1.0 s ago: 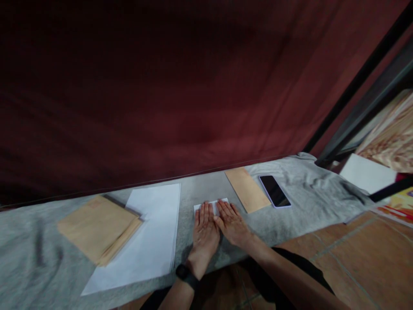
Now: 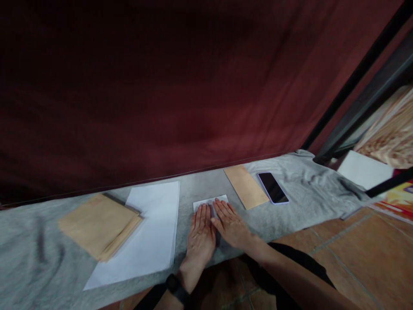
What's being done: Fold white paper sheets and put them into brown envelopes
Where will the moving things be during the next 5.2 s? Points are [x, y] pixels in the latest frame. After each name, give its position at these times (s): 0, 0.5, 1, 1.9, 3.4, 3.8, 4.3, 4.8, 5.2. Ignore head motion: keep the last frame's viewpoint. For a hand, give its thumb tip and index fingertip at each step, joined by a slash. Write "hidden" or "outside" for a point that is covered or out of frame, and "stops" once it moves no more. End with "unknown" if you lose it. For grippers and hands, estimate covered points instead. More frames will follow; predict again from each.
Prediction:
left hand: [209, 226]/[209, 208] [210, 228]/[206, 211] [207, 229]/[200, 212] [215, 236]/[209, 216] [209, 226]/[210, 208] [208, 224]/[204, 207] [207, 223]/[206, 207] [206, 221]/[200, 208] [204, 223]/[199, 208]
right hand: [214, 221]/[213, 205] [216, 224]/[217, 207] [224, 221]/[225, 203] [222, 233]/[221, 213] [213, 226]/[212, 209] [218, 220]/[218, 204] [214, 221]/[209, 208] [216, 217]/[217, 202] [221, 219]/[223, 202]

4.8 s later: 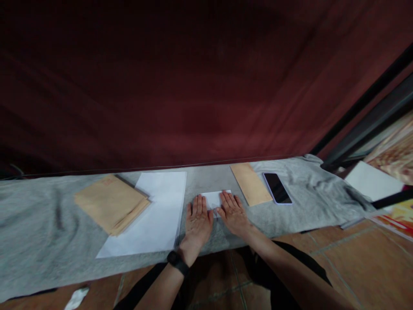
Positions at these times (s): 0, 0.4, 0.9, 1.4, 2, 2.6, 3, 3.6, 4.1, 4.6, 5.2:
folded white paper: [214, 203] [216, 204] [217, 203] [216, 204] [216, 204] [217, 203] [217, 203] [216, 203] [215, 204] [216, 202] [219, 196]
left hand: [209, 212]/[204, 199] [208, 213]/[203, 199] [206, 213]/[201, 199] [206, 213]/[201, 199] [207, 213]/[202, 199] [207, 214]/[202, 199] [217, 221]/[214, 205] [203, 213]/[201, 202] [201, 207]/[195, 195] [204, 203]/[199, 192] [206, 199]/[204, 200]
right hand: [219, 209]/[221, 195] [223, 211]/[227, 195] [227, 213]/[233, 196] [225, 215]/[228, 197] [220, 224]/[223, 205] [223, 222]/[227, 204] [224, 222]/[227, 204] [222, 221]/[226, 204] [223, 214]/[224, 202] [226, 212]/[220, 201] [228, 195]/[225, 196]

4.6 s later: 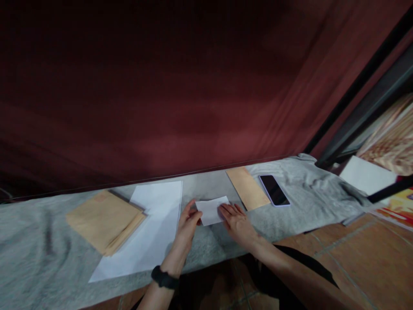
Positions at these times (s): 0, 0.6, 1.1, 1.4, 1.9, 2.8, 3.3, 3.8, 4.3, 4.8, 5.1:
brown envelope: [104, 220] [104, 220] [104, 220] [104, 220] [104, 220] [99, 216] [109, 216] [193, 197] [208, 196] [209, 217] [209, 217]
left hand: [202, 212]/[196, 201] [203, 208]/[201, 209] [195, 209]/[196, 207] [195, 206]/[197, 201] [202, 212]/[208, 203] [121, 231]/[86, 238] [125, 220]/[109, 232] [198, 213]/[193, 207] [214, 224]/[210, 219] [213, 238]/[210, 203] [207, 231]/[211, 203]
right hand: [225, 220]/[218, 209] [225, 202]/[222, 203] [227, 204]/[219, 204] [226, 211]/[215, 209] [231, 206]/[227, 193] [231, 210]/[230, 201] [219, 211]/[219, 196] [212, 210]/[210, 206] [224, 201]/[225, 203] [227, 211]/[224, 208] [229, 208]/[226, 203]

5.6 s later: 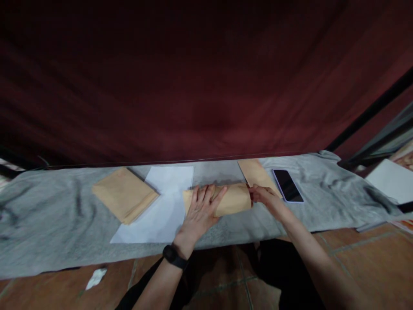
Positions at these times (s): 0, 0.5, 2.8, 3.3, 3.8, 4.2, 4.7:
folded white paper: [226, 204] [226, 204] [226, 204] [226, 204] [230, 199] [230, 198] [240, 179]
brown envelope: [218, 201] [224, 208] [225, 215] [214, 204] [195, 199] [191, 201] [192, 200]
left hand: [217, 214]/[226, 189] [220, 218]/[235, 195] [217, 229]/[228, 201] [209, 216]/[215, 188] [190, 211]/[193, 184] [187, 218]/[189, 188] [188, 217]/[189, 187]

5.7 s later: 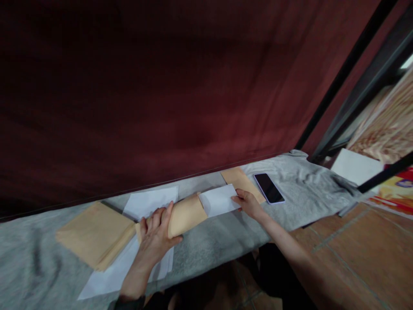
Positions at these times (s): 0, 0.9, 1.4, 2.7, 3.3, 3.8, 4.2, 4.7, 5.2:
brown envelope: [174, 220] [191, 217] [193, 219] [195, 212] [204, 198] [207, 207] [205, 207] [205, 207] [205, 211]
left hand: [175, 232]/[171, 204] [191, 232]/[188, 202] [192, 233]/[190, 203] [192, 230]/[191, 203] [207, 218]/[204, 213] [207, 227]/[199, 216] [200, 231]/[193, 213] [213, 210]/[212, 198] [212, 192]/[213, 183]
right hand: [231, 199]/[235, 201] [218, 211]/[219, 213] [217, 215]/[215, 218] [219, 208]/[221, 210] [216, 216]/[216, 210] [226, 206]/[222, 200] [214, 226]/[209, 212] stops

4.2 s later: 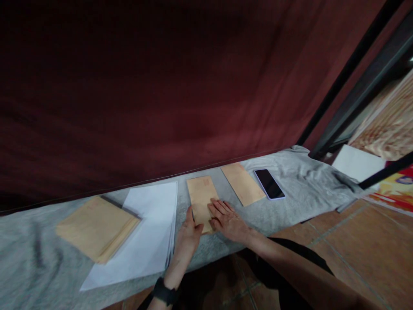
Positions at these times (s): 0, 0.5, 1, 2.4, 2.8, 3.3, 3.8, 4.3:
left hand: [200, 225]/[192, 208] [212, 205]/[212, 193] [212, 188]/[213, 178] [236, 250]/[232, 226] [237, 254]/[232, 229] [237, 259]/[232, 223] [232, 260]/[232, 222] [230, 260]/[231, 231]
right hand: [213, 221]/[208, 207] [212, 221]/[209, 208] [212, 222]/[208, 208] [209, 210]/[201, 207] [206, 218]/[199, 209] [200, 202]/[196, 193] [196, 197]/[193, 187] [198, 222]/[193, 210]

